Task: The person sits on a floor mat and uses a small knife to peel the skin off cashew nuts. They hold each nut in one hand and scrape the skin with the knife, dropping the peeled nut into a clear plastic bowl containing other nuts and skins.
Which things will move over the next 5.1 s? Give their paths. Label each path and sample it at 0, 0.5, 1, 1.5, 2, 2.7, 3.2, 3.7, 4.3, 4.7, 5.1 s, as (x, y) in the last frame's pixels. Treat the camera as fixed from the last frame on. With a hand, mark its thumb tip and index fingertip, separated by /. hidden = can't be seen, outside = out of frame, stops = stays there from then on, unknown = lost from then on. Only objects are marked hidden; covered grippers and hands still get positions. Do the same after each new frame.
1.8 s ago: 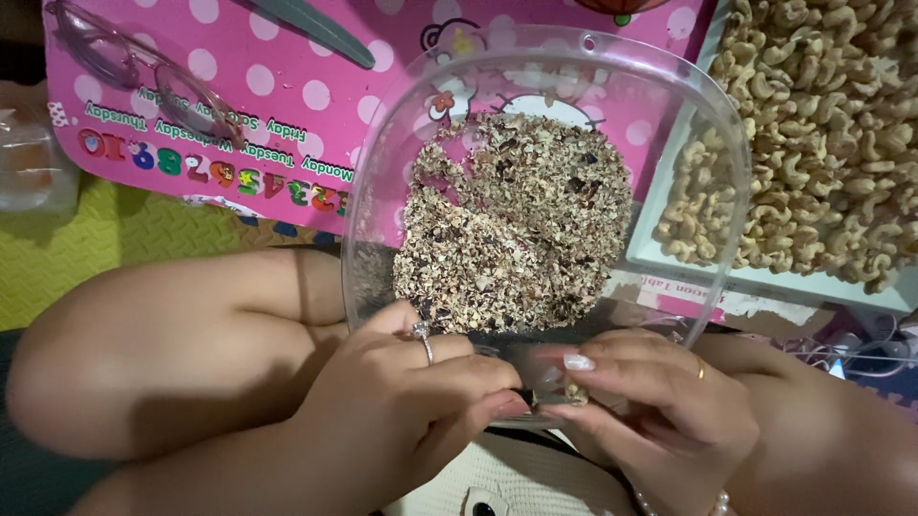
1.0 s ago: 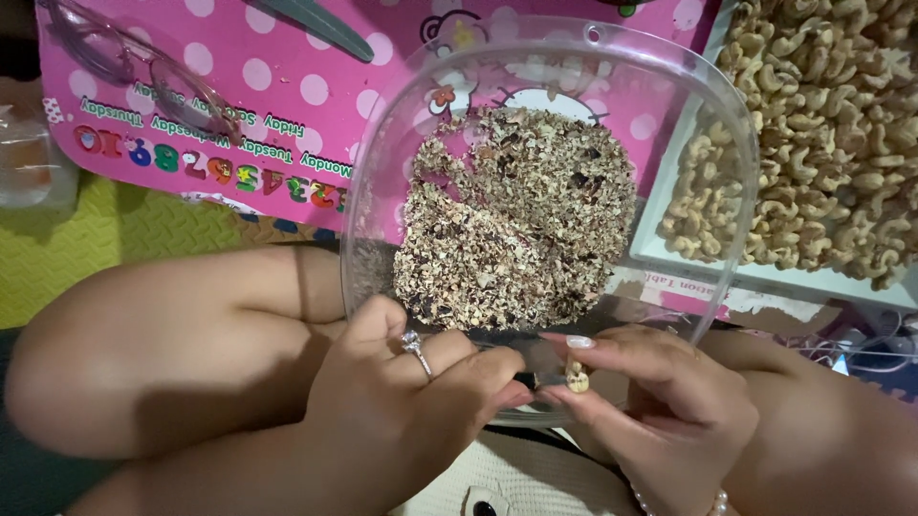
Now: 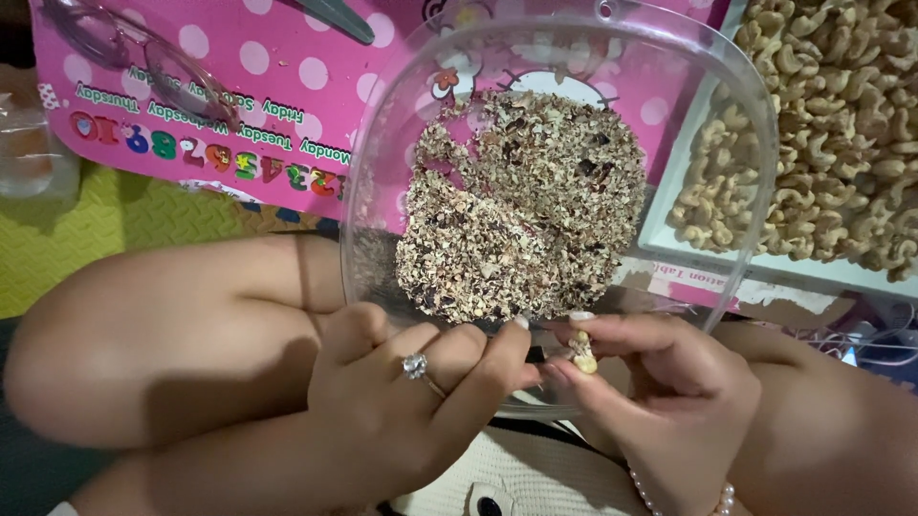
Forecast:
left hand: (543, 377)/(522, 332) (518, 361)/(521, 358) (507, 354)/(510, 366) (504, 355)/(497, 375) (493, 353)/(506, 374) (505, 352)/(498, 365) (546, 398)/(510, 347) (514, 367)/(524, 334) (515, 377)/(525, 333) (521, 375)/(529, 337) (523, 374)/(528, 336)
right hand: (549, 369)/(584, 324) (555, 375)/(587, 325) (545, 387)/(582, 332) (547, 386)/(582, 335) (549, 386)/(580, 335) (544, 378)/(575, 330) (561, 383)/(581, 338) (565, 390)/(582, 339) (560, 387)/(578, 340) stops

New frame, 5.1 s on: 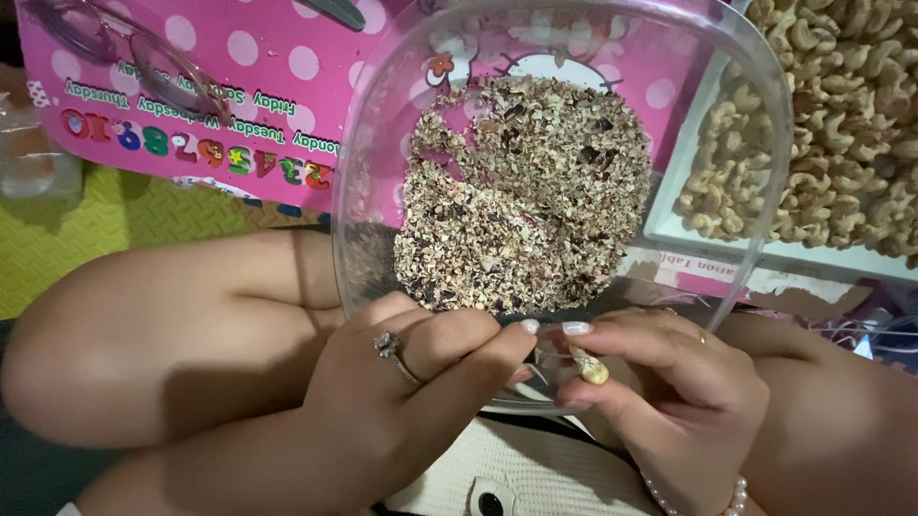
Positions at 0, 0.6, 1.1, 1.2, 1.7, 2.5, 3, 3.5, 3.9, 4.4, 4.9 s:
small black-handled knife: (531, 355) (534, 359) (533, 357) (533, 358) (531, 360) (535, 376) (535, 368) (535, 363) (536, 367) (545, 385) (545, 391)
cashew nut: (591, 367) (591, 371) (589, 369) (589, 370) (591, 375) (592, 383) (600, 379) (598, 373) (600, 377) (605, 393) (606, 380)
left hand: (522, 371)/(527, 332) (512, 376)/(524, 332) (509, 377)/(528, 333) (509, 377)/(527, 332) (525, 377)/(525, 355) (513, 381)/(531, 381) (510, 376)/(517, 345) (511, 369)/(518, 339) (510, 376)/(523, 339) (532, 397)/(538, 377) (516, 403)/(530, 361)
right hand: (557, 386)/(582, 338) (557, 388)/(584, 337) (549, 393)/(582, 335) (551, 391)/(581, 334) (559, 381)/(579, 340) (554, 403)/(579, 355) (565, 391)/(584, 348) (568, 392)/(582, 346) (573, 392)/(590, 348) (573, 404)/(593, 362) (569, 411)/(626, 370)

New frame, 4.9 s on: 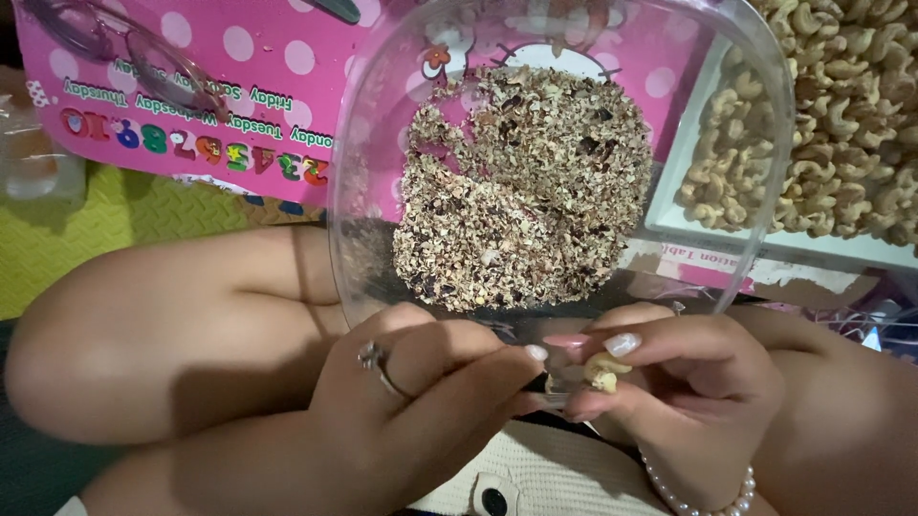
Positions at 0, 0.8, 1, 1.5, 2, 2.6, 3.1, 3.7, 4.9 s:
small black-handled knife: (542, 383) (542, 373) (544, 370) (546, 374) (545, 372) (543, 371) (544, 366) stops
left hand: (513, 395)/(527, 353) (505, 387)/(525, 357) (510, 390)/(525, 357) (517, 387)/(530, 372) (515, 380)/(526, 354) (519, 378)/(532, 354) (512, 380)/(521, 375) (509, 351)/(491, 385) (510, 378)/(529, 364)
right hand: (568, 403)/(625, 362) (565, 387)/(617, 352) (566, 379)/(618, 353) (569, 389)/(614, 344) (567, 386)/(609, 344) (580, 382)/(615, 336) (570, 378)/(615, 334) (578, 366)/(608, 326) (567, 369)/(606, 331)

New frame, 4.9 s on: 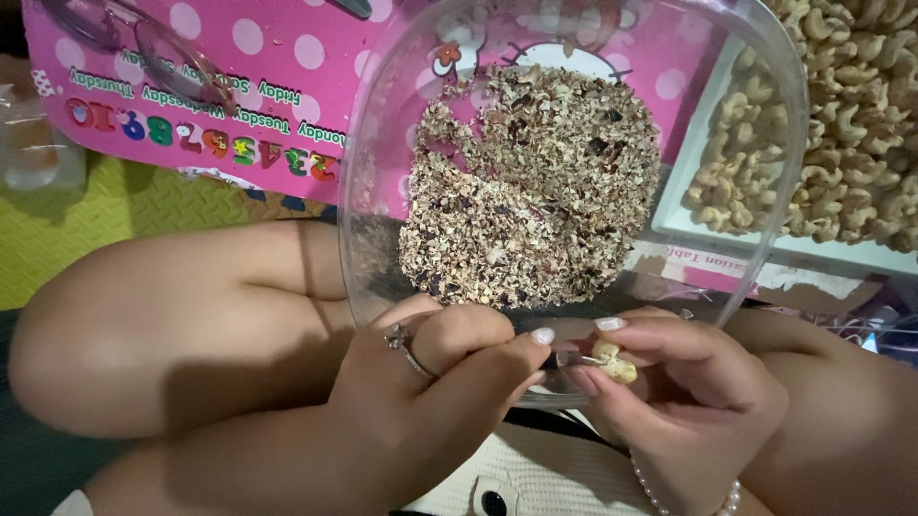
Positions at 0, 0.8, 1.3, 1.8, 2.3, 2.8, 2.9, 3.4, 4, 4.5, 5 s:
small black-handled knife: (552, 360) (548, 360) (549, 354) (549, 350) (549, 348) (546, 350) (546, 353) (549, 364) (545, 351) (552, 379) (548, 359)
cashew nut: (614, 363) (608, 354) (608, 355) (603, 353) (601, 355) (600, 349) (600, 350) (605, 357) (600, 354) (611, 364) (603, 354)
left hand: (517, 378)/(538, 364) (531, 369)/(534, 344) (520, 367)/(534, 346) (511, 370)/(532, 335) (517, 364)/(533, 336) (524, 359)/(534, 339) (526, 362)/(535, 337) (521, 366)/(540, 347) (511, 366)/(531, 333) (530, 379)/(542, 361) (515, 371)/(520, 355)
right hand: (574, 369)/(614, 332) (578, 365)/(608, 323) (570, 363)/(606, 321) (566, 361)/(598, 321) (557, 360)/(593, 327) (567, 358)/(598, 315) (568, 361)/(599, 315) (574, 369)/(611, 327) (573, 377)/(613, 325) (627, 376)/(630, 345) (579, 360)/(629, 330)

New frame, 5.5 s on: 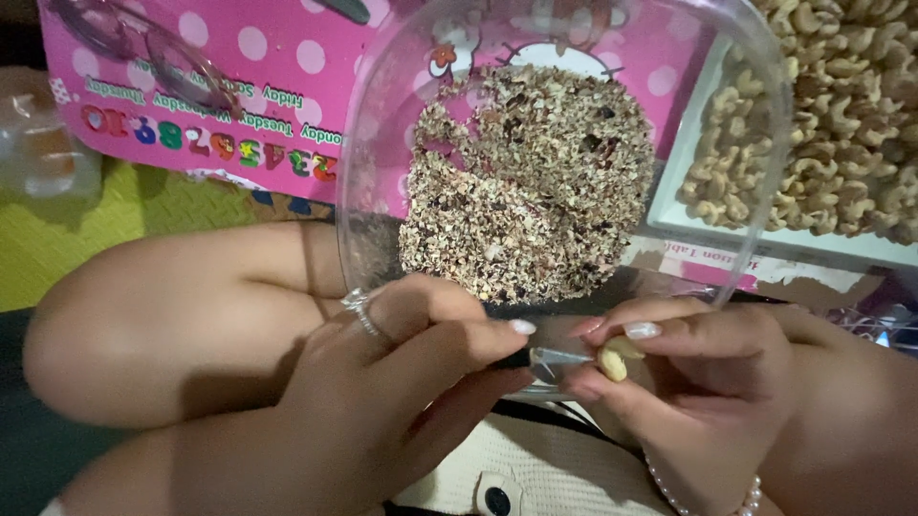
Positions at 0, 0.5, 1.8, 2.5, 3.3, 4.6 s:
small black-handled knife: (528, 357) (564, 364) (552, 336) (558, 325) (549, 327) (558, 331)
cashew nut: (614, 358) (617, 353) (589, 342) (588, 328) (593, 336) (588, 330)
left hand: (520, 374)/(519, 340) (550, 379)/(569, 347) (489, 338)/(532, 318) (521, 322)/(538, 301) (497, 330)/(534, 313) (514, 348)/(543, 306)
right hand: (571, 388)/(642, 337) (577, 381)/(623, 318) (549, 365)/(594, 312) (561, 351)/(597, 302) (558, 364)/(598, 307) (551, 349)/(594, 300)

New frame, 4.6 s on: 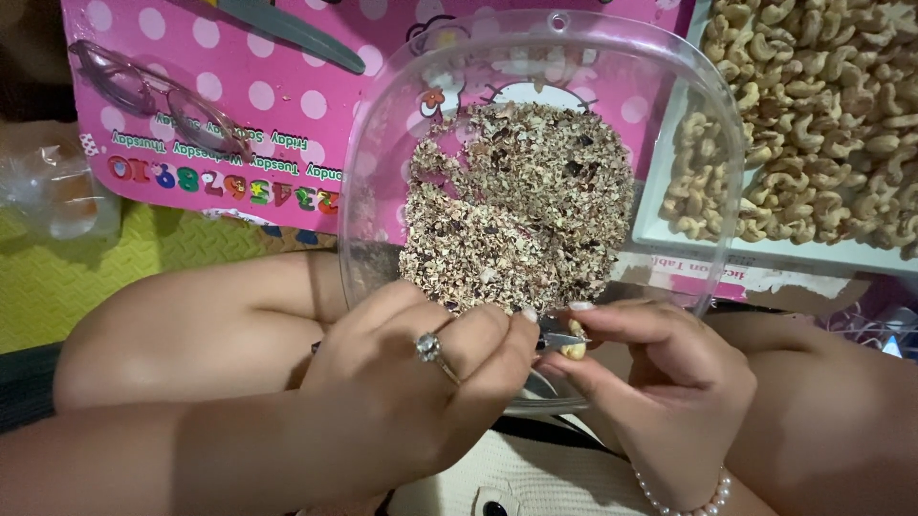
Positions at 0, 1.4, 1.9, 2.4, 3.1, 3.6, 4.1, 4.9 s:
cashew nut: (575, 341) (573, 341) (577, 342) (576, 353) (588, 342) (597, 331) (602, 341) (593, 349)
left hand: (502, 359)/(527, 319) (485, 346)/(516, 321) (502, 342)/(522, 318) (521, 361)/(507, 357) (499, 352)/(525, 314) (497, 356)/(526, 314) (536, 351)/(528, 326) (567, 369)/(554, 321)
right hand: (542, 361)/(579, 312) (541, 367)/(584, 318) (542, 365)/(587, 321) (546, 381)/(581, 330) (555, 370)/(597, 322) (575, 346)/(592, 303) (607, 351)/(608, 313) (602, 367)/(619, 335)

